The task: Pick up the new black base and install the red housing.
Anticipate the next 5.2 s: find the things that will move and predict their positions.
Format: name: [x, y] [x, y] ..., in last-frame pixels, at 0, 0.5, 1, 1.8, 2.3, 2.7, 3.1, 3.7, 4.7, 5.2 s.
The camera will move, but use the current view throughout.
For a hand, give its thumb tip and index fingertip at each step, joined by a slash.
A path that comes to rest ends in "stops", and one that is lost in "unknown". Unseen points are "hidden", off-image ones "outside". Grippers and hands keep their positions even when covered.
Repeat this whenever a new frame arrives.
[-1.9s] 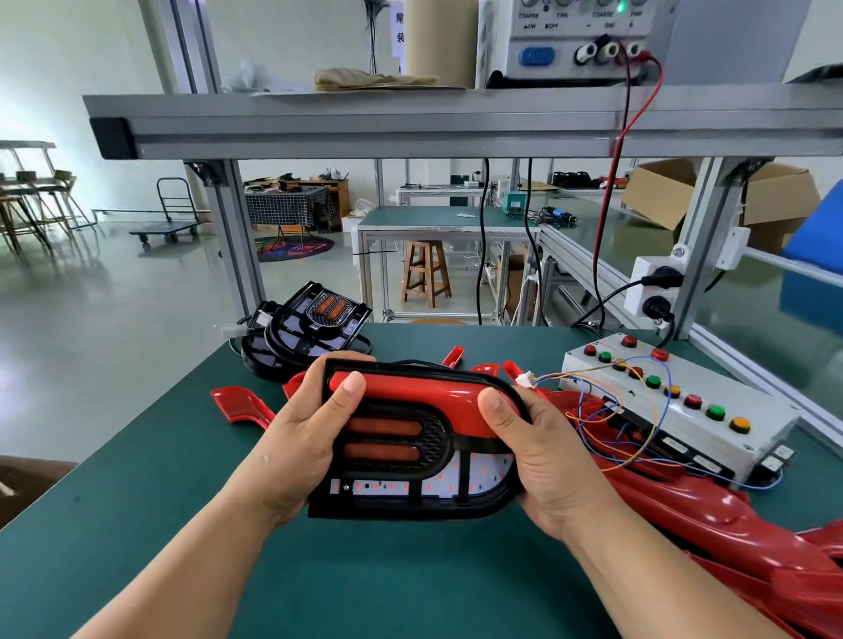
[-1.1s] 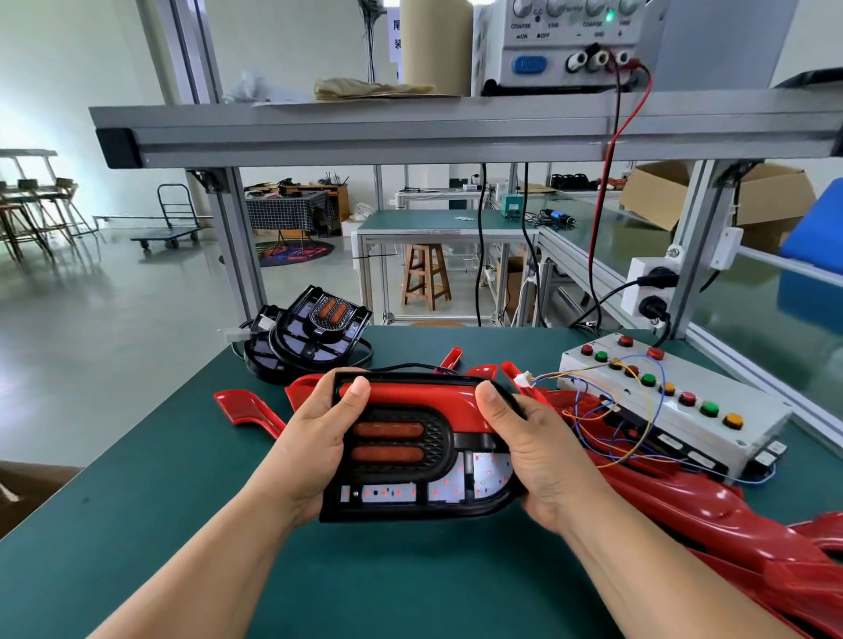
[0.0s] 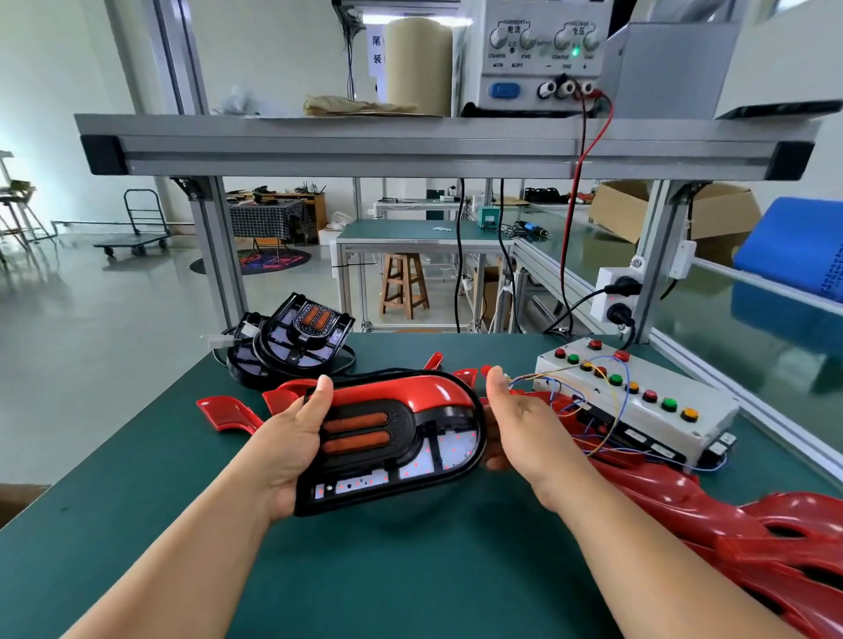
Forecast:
black taillight base with amber strips: [389, 440] [382, 437] [401, 458] [412, 470] [412, 470] [412, 470] [412, 470] [410, 462] [441, 413] [462, 404]
curved red housing piece: [652, 498] [652, 498] [584, 467] [460, 460] [427, 393] [415, 447] [418, 484] [411, 489] [425, 460] [440, 449]
left hand: [333, 375]/[363, 400] [322, 372]/[369, 407] [344, 373]/[352, 394] [501, 462]/[491, 405] [405, 388]/[409, 373] [369, 456]/[387, 430] [378, 485]/[390, 480] [368, 478]/[369, 461] [358, 441]/[382, 369] [374, 426]/[392, 394]
right hand: [479, 364]/[492, 433] [587, 447]/[605, 469] [572, 474]/[574, 468] [498, 391]/[491, 396] [476, 419]/[462, 426] [472, 434]/[474, 437] [467, 452]/[482, 437] [457, 441]/[481, 474] [484, 448]/[469, 404] [494, 438]/[476, 399]

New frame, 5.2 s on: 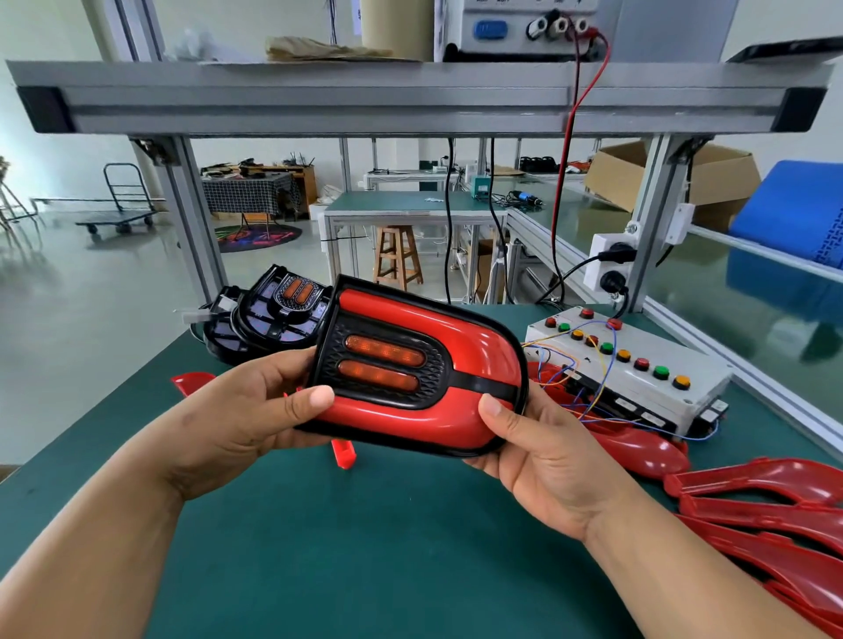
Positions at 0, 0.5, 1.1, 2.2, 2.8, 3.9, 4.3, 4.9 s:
black taillight base with amber strips: [416, 369] [420, 370] [427, 370] [438, 373] [449, 367] [422, 429] [428, 451] [423, 464]
curved red housing piece: [411, 422] [414, 423] [419, 422] [432, 420] [445, 417] [429, 469] [445, 493] [424, 495]
left hand: [343, 399]/[367, 365] [351, 411]/[370, 363] [361, 418]/[382, 370] [377, 425]/[387, 371] [381, 411]/[399, 373] [327, 340]/[395, 371] [375, 367]/[408, 395] [368, 308]/[379, 317]
right hand: [476, 409]/[458, 370] [479, 410]/[463, 372] [484, 406]/[469, 369] [495, 401]/[477, 372] [506, 397]/[488, 365] [490, 415]/[467, 414] [490, 424]/[468, 413] [474, 437]/[458, 444]

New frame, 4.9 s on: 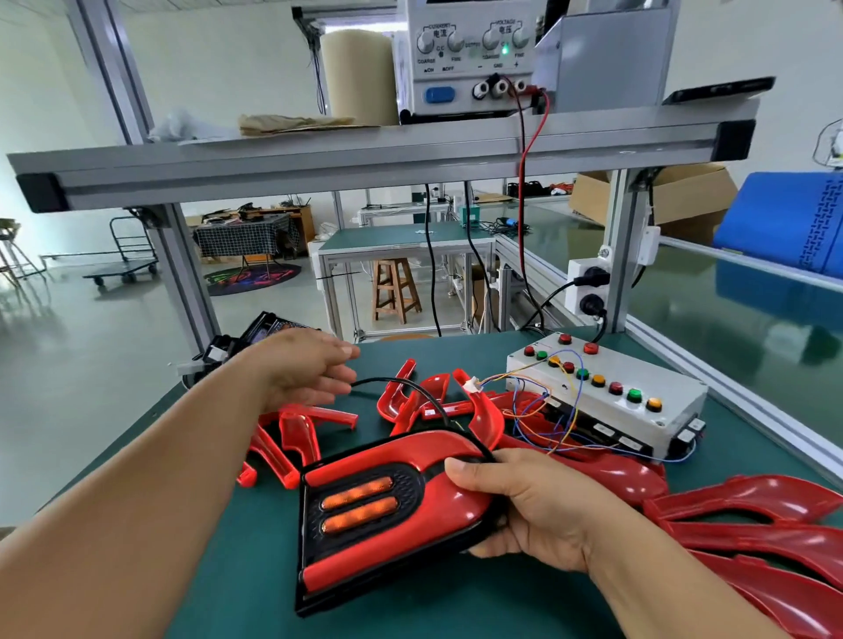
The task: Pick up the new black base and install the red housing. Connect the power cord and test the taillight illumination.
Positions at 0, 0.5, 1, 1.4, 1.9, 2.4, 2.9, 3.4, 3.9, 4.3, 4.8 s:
black taillight base with amber strips: [393, 509] [409, 523] [416, 533] [409, 562] [412, 590] [420, 590] [397, 585] [360, 579] stops
curved red housing piece: [402, 538] [426, 551] [425, 562] [421, 599] [425, 631] [430, 635] [407, 620] [365, 596] stops
black power cord with white plug: [375, 379] [401, 382] [391, 388] [376, 360] [340, 370] [271, 357] [217, 344] [277, 408] [283, 401] [283, 398] [192, 470]
white test connector with colored wires: [473, 385] [473, 385] [473, 385] [473, 385] [473, 385] [473, 385] [473, 385] [473, 385] [469, 385] [469, 375] [432, 385]
left hand: [346, 352]/[358, 360] [386, 383]/[397, 359] [386, 363]/[374, 379] [359, 348]/[367, 353] [338, 327]/[350, 335] [300, 291]/[299, 313] [263, 229]/[275, 258] [257, 403]/[278, 406] [392, 376]/[412, 356] [406, 390]/[415, 382] [361, 388]/[372, 383]
right hand: [441, 478]/[433, 483] [449, 478]/[443, 481] [459, 497]/[464, 482] [463, 513]/[446, 470] [474, 530]/[455, 481] [477, 541]/[464, 493] [459, 518]/[468, 510] [463, 454]/[481, 468] [478, 363]/[484, 379] [482, 362]/[484, 376] [443, 387]/[441, 401]

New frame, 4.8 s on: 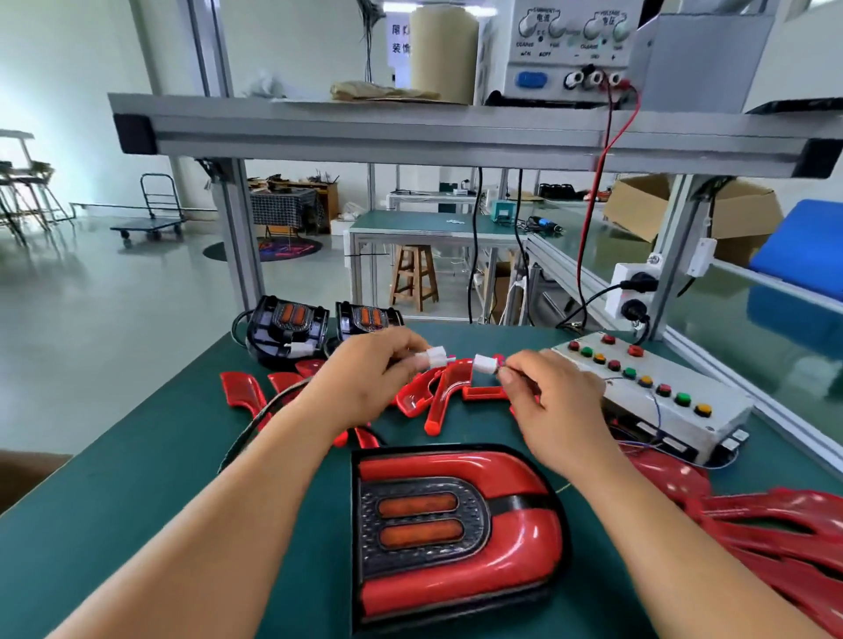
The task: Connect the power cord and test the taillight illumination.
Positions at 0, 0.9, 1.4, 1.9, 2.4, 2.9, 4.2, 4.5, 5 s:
black taillight base with amber strips: [454, 530] [454, 530] [454, 530] [454, 530] [454, 530] [472, 534] [461, 471] stops
curved red housing piece: [464, 576] [464, 576] [464, 576] [464, 576] [464, 576] [510, 546] [462, 484] stops
black power cord with white plug: [270, 408] [288, 404] [249, 446] [247, 452] [250, 456] [354, 390] [282, 364] stops
white test connector with colored wires: [485, 364] [473, 379] [470, 376] [463, 379] [462, 387] [492, 380] [462, 376] stops
left hand: [423, 356]/[431, 353] [439, 381]/[458, 360] [424, 345]/[439, 365] [435, 358]/[453, 372] [440, 365]/[453, 373] [453, 623]/[547, 461] [432, 367]/[427, 388] [432, 366]/[426, 386] [434, 367]/[435, 371]
right hand: [502, 365]/[498, 378] [490, 380]/[484, 386] [486, 377]/[480, 382] [480, 379]/[478, 389] [474, 383]/[475, 399] [509, 373]/[509, 392] [509, 387]/[554, 358] [513, 383]/[557, 353] [514, 380]/[558, 352]

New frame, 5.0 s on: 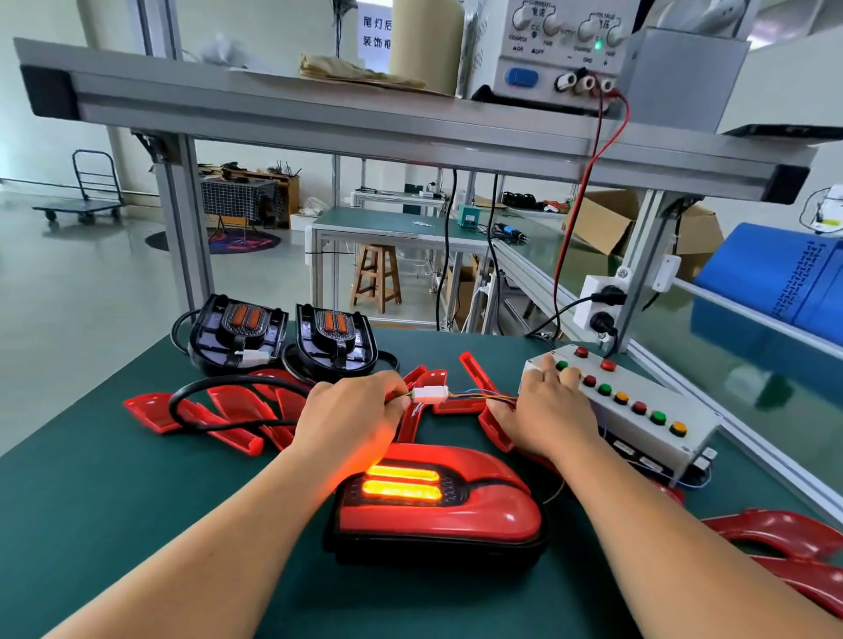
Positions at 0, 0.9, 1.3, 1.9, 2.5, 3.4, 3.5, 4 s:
right hand: [489, 395]/[533, 365] [495, 402]/[547, 385] [497, 401]/[548, 382] [497, 413]/[566, 387] [537, 438]/[627, 418] stops

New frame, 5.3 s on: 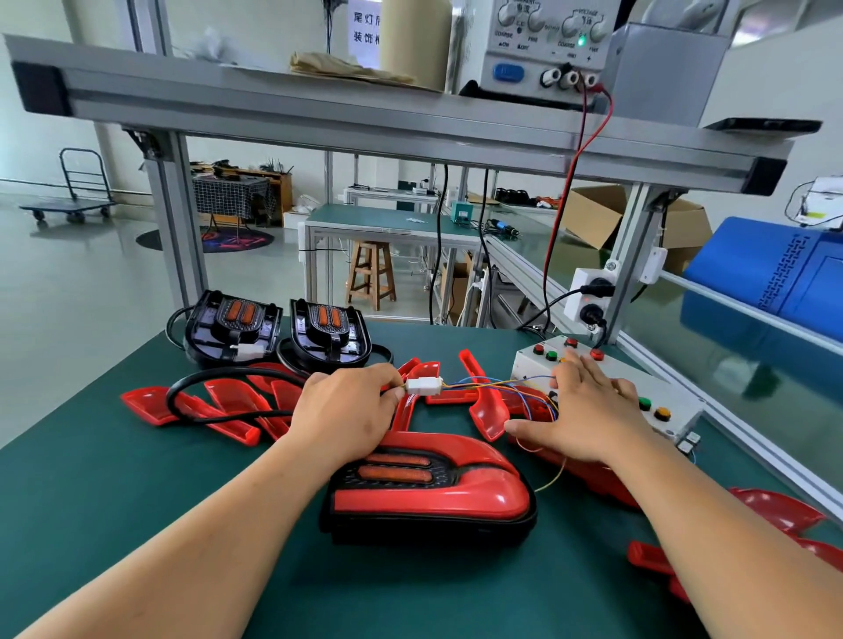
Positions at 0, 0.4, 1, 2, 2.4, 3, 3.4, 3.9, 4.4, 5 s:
black power cord with white plug: [227, 372] [224, 374] [225, 374] [223, 371] [223, 371] [222, 371] [223, 371] [224, 370] [243, 367] [243, 369]
left hand: [400, 375]/[402, 379] [400, 374]/[404, 379] [398, 375]/[403, 379] [395, 375]/[397, 379] [395, 378]/[397, 378] [394, 377]/[396, 378] [394, 378]/[396, 379] [397, 376]/[399, 379] [413, 389]/[414, 387] [430, 393]/[430, 397]
right hand: [501, 421]/[552, 368] [493, 414]/[551, 356] [493, 416]/[549, 360] [490, 410]/[539, 346] [487, 413]/[531, 343] [485, 416]/[529, 344] [484, 415]/[528, 344] [476, 398]/[512, 350] [438, 389]/[448, 395] [439, 389]/[462, 406]

